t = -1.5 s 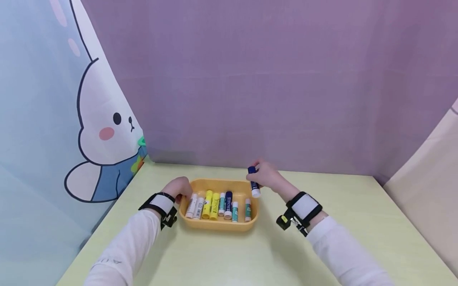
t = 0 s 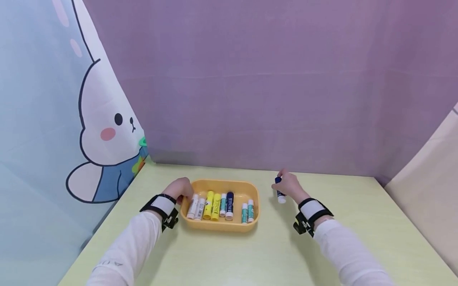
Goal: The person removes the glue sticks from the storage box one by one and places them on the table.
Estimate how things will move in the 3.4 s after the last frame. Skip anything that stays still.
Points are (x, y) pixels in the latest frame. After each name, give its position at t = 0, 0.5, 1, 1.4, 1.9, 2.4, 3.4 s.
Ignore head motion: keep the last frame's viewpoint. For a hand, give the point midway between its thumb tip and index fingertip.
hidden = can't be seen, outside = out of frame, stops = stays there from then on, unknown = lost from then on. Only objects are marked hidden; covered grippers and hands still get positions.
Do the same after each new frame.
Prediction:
right hand: (275, 182) (275, 188) (274, 189) (274, 190) (275, 189) (276, 187) (255, 150)

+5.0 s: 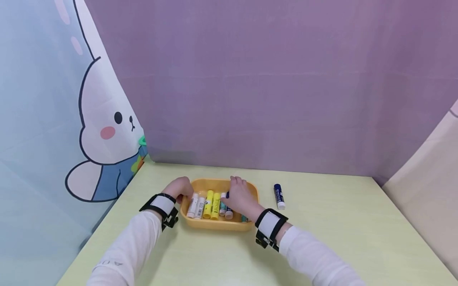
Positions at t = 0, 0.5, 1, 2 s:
right hand: (225, 188) (226, 195) (226, 201) (227, 200)

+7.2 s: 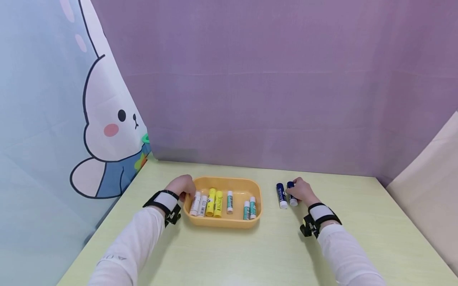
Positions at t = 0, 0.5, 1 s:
right hand: (291, 188) (293, 186) (280, 169)

